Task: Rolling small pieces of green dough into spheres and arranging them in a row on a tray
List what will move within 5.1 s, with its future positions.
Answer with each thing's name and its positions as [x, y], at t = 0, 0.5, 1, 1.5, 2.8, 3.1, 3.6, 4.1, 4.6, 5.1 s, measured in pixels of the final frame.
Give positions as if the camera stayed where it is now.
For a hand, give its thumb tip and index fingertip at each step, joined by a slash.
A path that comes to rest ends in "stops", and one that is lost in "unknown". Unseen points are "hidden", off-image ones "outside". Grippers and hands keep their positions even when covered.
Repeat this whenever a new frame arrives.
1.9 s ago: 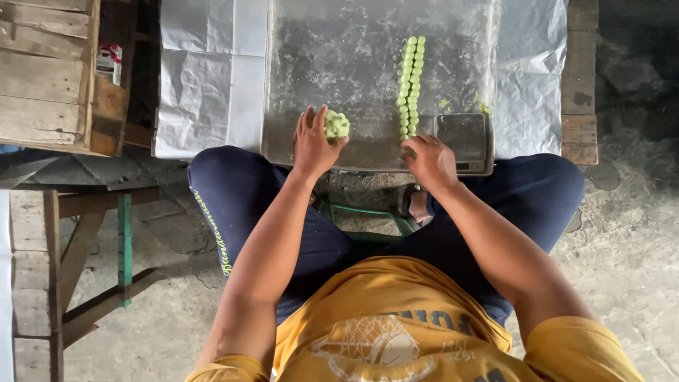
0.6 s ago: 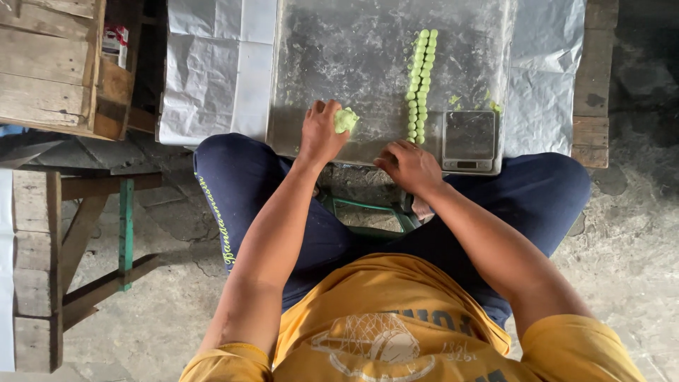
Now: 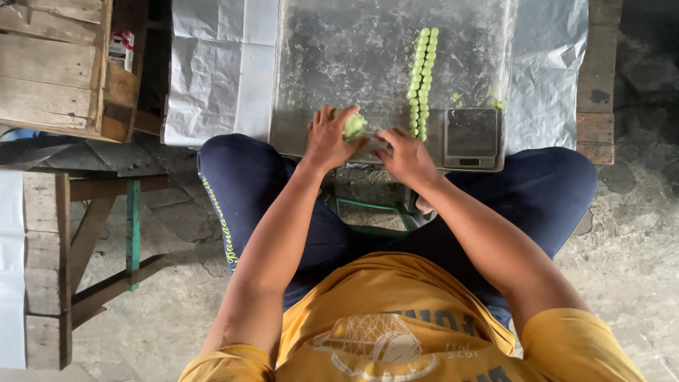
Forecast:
small piece of green dough: hidden hidden [366, 143] [398, 160] [464, 131] [470, 133] [466, 131] hidden hidden hidden
left hand: [364, 141]/[357, 108] [354, 141]/[354, 119] [352, 139]/[352, 123] [359, 143]/[350, 119] [353, 137]/[349, 118] [354, 139]/[350, 119] [357, 137]/[351, 102] [378, 131]/[372, 105] [360, 138]/[386, 141] [348, 141]/[405, 134]
right hand: [373, 150]/[375, 137] [359, 129]/[355, 118] [370, 149]/[368, 143] [402, 162]/[406, 153] [463, 131]/[470, 127] [470, 123]/[474, 118] [460, 137]/[470, 134] [426, 147]/[418, 142] [377, 176]/[367, 168] [336, 232]/[336, 166]

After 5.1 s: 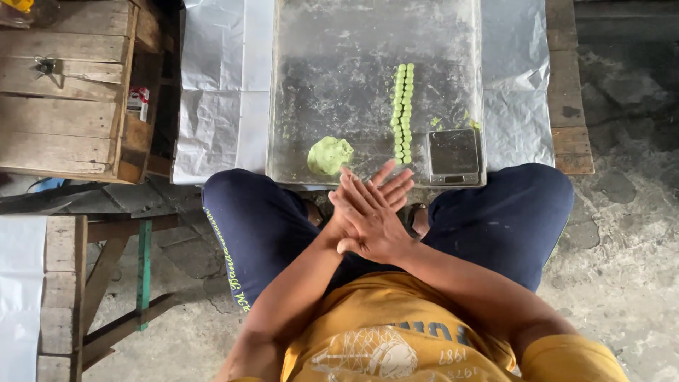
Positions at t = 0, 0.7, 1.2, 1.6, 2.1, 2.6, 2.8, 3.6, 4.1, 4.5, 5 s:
left hand: [339, 169]/[392, 159] [358, 169]/[399, 156] [330, 165]/[384, 155] [321, 162]/[377, 151] [325, 156]/[378, 151] [329, 156]/[384, 150] [321, 155]/[377, 149] [338, 162]/[401, 169] [358, 164]/[406, 186] [326, 158]/[378, 153] [309, 196]/[337, 151]
right hand: [332, 253]/[330, 192] [350, 224]/[358, 157] [351, 218]/[360, 154] [343, 249]/[335, 185] [334, 263]/[325, 197] [336, 261]/[328, 193] [347, 231]/[344, 167] [354, 229]/[346, 168] [358, 212]/[366, 147] [347, 232]/[341, 171] [337, 252]/[327, 187]

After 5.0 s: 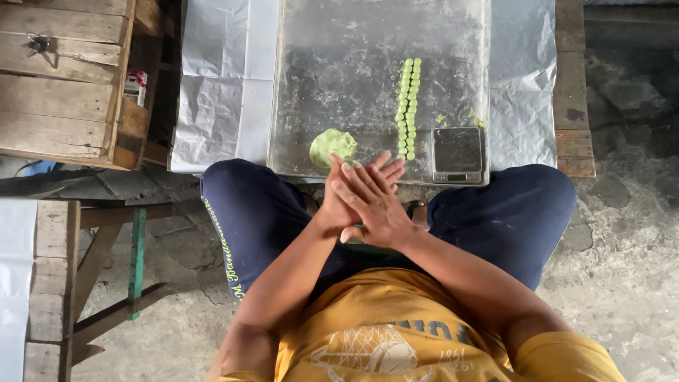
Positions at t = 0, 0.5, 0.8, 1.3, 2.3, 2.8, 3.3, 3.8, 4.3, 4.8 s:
left hand: [313, 191]/[343, 147] [342, 243]/[342, 176] [350, 159]/[406, 172] [340, 154]/[393, 157] [339, 170]/[384, 139] [349, 165]/[405, 165] [339, 253]/[332, 186] [343, 231]/[348, 163] [359, 156]/[404, 154] [341, 160]/[394, 161]
right hand: [339, 248]/[331, 182] [347, 241]/[348, 171] [357, 214]/[366, 149] [351, 220]/[353, 157] [337, 253]/[331, 186] [337, 261]/[329, 191] [340, 249]/[339, 179] [348, 222]/[355, 158] stops

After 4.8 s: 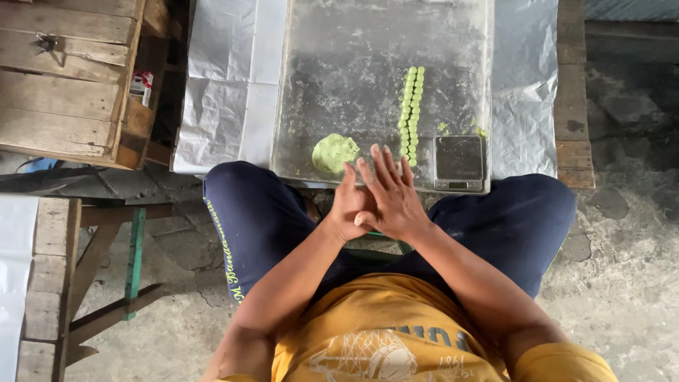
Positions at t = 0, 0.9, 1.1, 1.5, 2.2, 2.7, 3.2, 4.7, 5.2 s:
left hand: [344, 163]/[396, 166] [353, 167]/[398, 161] [328, 163]/[377, 141] [348, 165]/[402, 166] [323, 194]/[361, 145] [352, 166]/[407, 169] [335, 251]/[335, 180] [337, 160]/[392, 161] [335, 167]/[374, 149]
right hand: [354, 224]/[360, 159] [337, 266]/[328, 195] [347, 235]/[344, 172] [337, 267]/[326, 200] [337, 254]/[334, 187] [336, 267]/[325, 198] [341, 253]/[338, 183] [347, 240]/[344, 173] [342, 259]/[332, 192]

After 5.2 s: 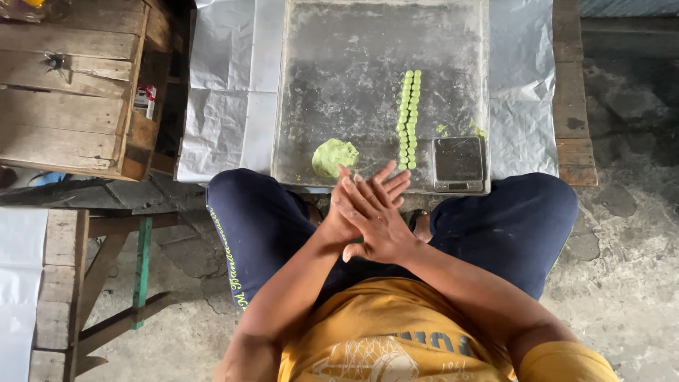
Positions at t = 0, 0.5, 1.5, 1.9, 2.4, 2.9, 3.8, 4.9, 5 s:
left hand: [335, 172]/[373, 153] [362, 176]/[396, 157] [341, 265]/[337, 186] [367, 172]/[405, 166] [339, 165]/[396, 164] [327, 167]/[384, 160] [341, 250]/[342, 180] [351, 222]/[355, 165] [340, 246]/[344, 178]
right hand: [343, 264]/[332, 197] [348, 271]/[338, 197] [355, 250]/[352, 171] [355, 233]/[361, 164] [356, 239]/[354, 172] [345, 258]/[338, 194] [344, 246]/[347, 177] [345, 243]/[345, 177] [339, 254]/[337, 186]

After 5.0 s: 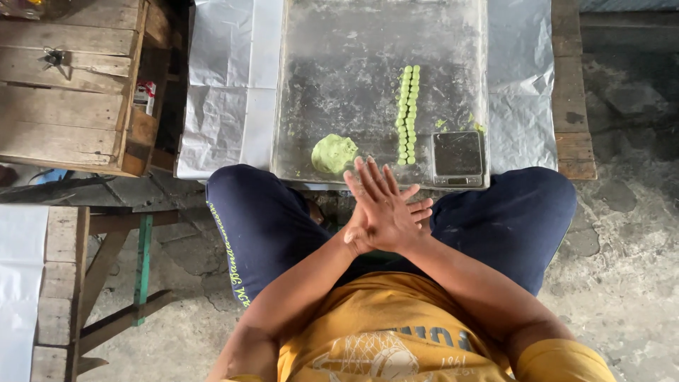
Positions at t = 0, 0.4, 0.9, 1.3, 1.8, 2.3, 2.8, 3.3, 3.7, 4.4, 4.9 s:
left hand: [341, 242]/[345, 174] [344, 168]/[383, 157] [346, 162]/[388, 152] [339, 253]/[336, 182] [353, 222]/[358, 161] [343, 161]/[392, 160] [326, 158]/[384, 155] [327, 174]/[368, 143] [348, 168]/[400, 165] [312, 181]/[360, 145] [351, 161]/[400, 168]
right hand: [340, 249]/[338, 182] [347, 232]/[350, 168] [337, 261]/[330, 194] [341, 255]/[336, 186] [347, 236]/[349, 171] [351, 229]/[354, 164] [343, 251]/[339, 184] [340, 259]/[332, 193] [343, 266]/[330, 196] [354, 235]/[351, 162] [398, 199]/[386, 147]

